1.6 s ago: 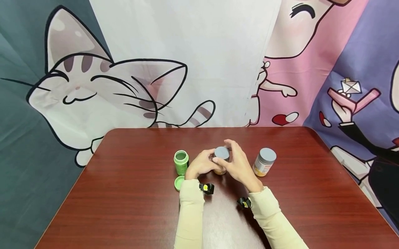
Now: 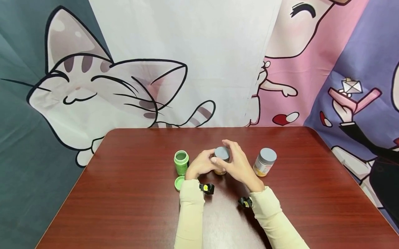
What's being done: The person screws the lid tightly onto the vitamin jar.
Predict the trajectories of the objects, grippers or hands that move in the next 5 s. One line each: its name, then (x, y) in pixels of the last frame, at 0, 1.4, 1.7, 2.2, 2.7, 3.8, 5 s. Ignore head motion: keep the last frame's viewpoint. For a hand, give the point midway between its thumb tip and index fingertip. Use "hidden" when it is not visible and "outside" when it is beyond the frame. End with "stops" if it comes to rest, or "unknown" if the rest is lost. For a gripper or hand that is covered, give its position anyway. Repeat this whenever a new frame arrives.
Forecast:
left hand: (225, 163) (224, 164) (224, 162) (225, 164) (224, 165) (225, 165) (217, 154)

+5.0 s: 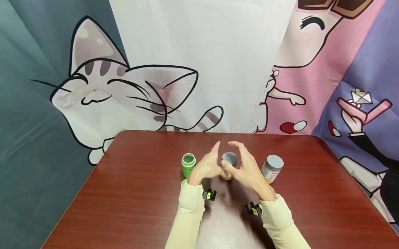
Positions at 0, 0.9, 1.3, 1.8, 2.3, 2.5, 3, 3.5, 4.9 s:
green bottle lid: (185, 184) (185, 184) (186, 187) (187, 190) (196, 179) (197, 176) (198, 168) (196, 159) (187, 157)
left hand: (224, 158) (184, 156) (191, 163) (191, 164) stops
right hand: (225, 153) (188, 192) (181, 194) (186, 194) (196, 181) (195, 177) (196, 164) (192, 159) (184, 156)

